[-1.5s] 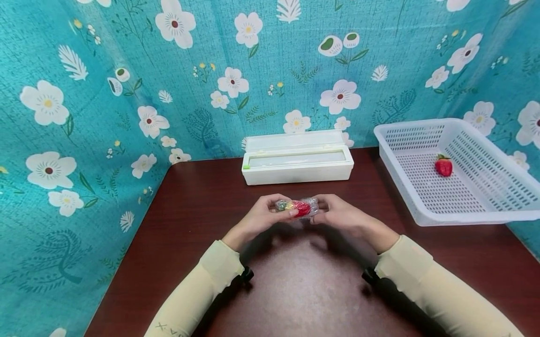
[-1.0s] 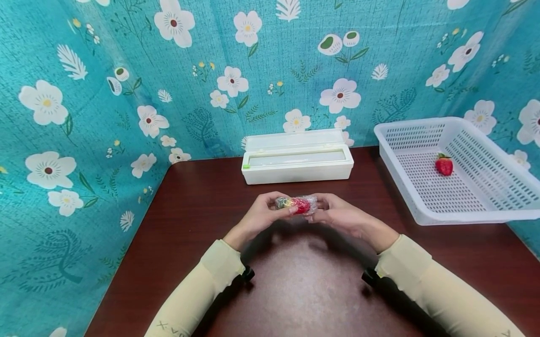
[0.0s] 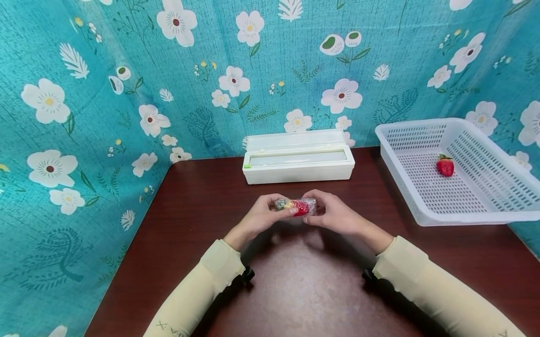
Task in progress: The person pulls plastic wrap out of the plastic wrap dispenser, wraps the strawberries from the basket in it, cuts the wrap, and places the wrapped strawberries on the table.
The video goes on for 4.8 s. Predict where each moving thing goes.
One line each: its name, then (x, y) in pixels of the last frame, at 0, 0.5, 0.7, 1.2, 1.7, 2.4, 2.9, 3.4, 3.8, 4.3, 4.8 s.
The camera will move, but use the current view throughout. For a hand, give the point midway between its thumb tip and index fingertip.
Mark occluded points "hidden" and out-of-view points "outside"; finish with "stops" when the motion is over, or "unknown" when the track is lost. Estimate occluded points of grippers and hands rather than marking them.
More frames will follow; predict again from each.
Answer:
plastic-wrapped strawberry: (296, 207) (296, 209) (296, 210) (298, 211) (298, 212) (300, 216) (297, 213) (302, 209) (304, 195) (302, 201) (299, 203)
left hand: (300, 209) (302, 211) (302, 212) (303, 212) (303, 213) (303, 213) (302, 208) (298, 196) (304, 204) stops
right hand: (306, 212) (306, 214) (305, 215) (306, 214) (307, 217) (304, 220) (303, 219) (306, 216) (308, 202) stops

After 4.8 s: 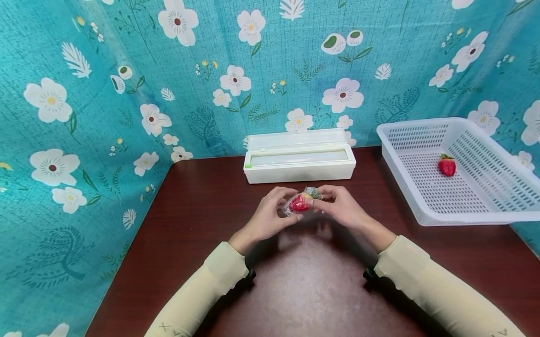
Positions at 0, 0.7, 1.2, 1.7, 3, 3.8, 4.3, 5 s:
plastic-wrapped strawberry: (300, 202) (288, 202) (239, 201) (216, 205) (211, 207) stops
left hand: (305, 205) (293, 205) (243, 204) (221, 209) (236, 193) (279, 169) (278, 167) (272, 161)
right hand: (312, 201) (305, 200) (310, 200) (312, 201) (320, 195) (341, 157) (343, 156) (344, 152)

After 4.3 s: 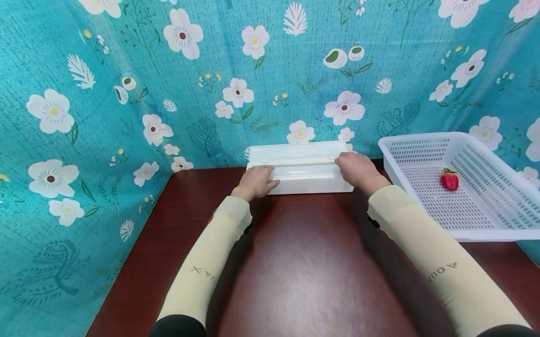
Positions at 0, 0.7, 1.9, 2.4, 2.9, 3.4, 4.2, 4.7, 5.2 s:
clear plastic wrap sheet: hidden hidden hidden hidden hidden (302, 173) (304, 193) (305, 217) (306, 228)
left hand: (280, 178) (274, 172) (268, 173) (264, 171) (260, 169) (252, 179) (246, 217) (246, 251) (249, 270)
right hand: (345, 168) (346, 164) (348, 169) (353, 171) (361, 165) (369, 169) (390, 205) (386, 246) (377, 273)

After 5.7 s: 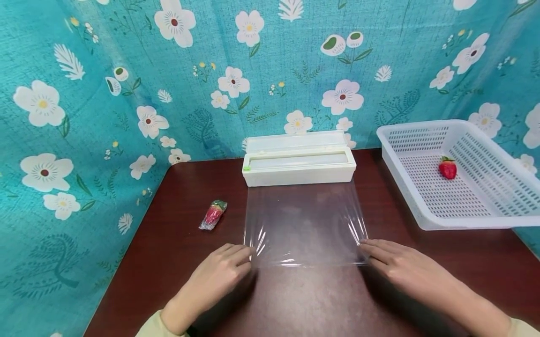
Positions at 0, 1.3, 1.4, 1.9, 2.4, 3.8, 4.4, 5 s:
left hand: (252, 266) (260, 277) (262, 273) (273, 244) (284, 223) (286, 213) (284, 217) (285, 219)
right hand: (375, 259) (373, 277) (372, 274) (354, 246) (332, 223) (333, 206) (336, 218) (335, 217)

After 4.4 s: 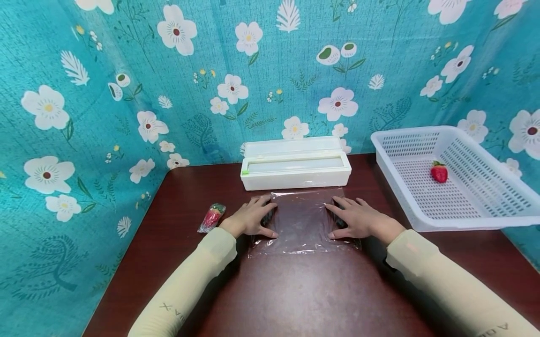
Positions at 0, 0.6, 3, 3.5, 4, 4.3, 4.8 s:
red strawberry with green leaves: (439, 172) (439, 172) hidden hidden hidden (404, 135) (335, 186)
left hand: (282, 220) (283, 221) (277, 187) (276, 187) (276, 187) (276, 184) (307, 192)

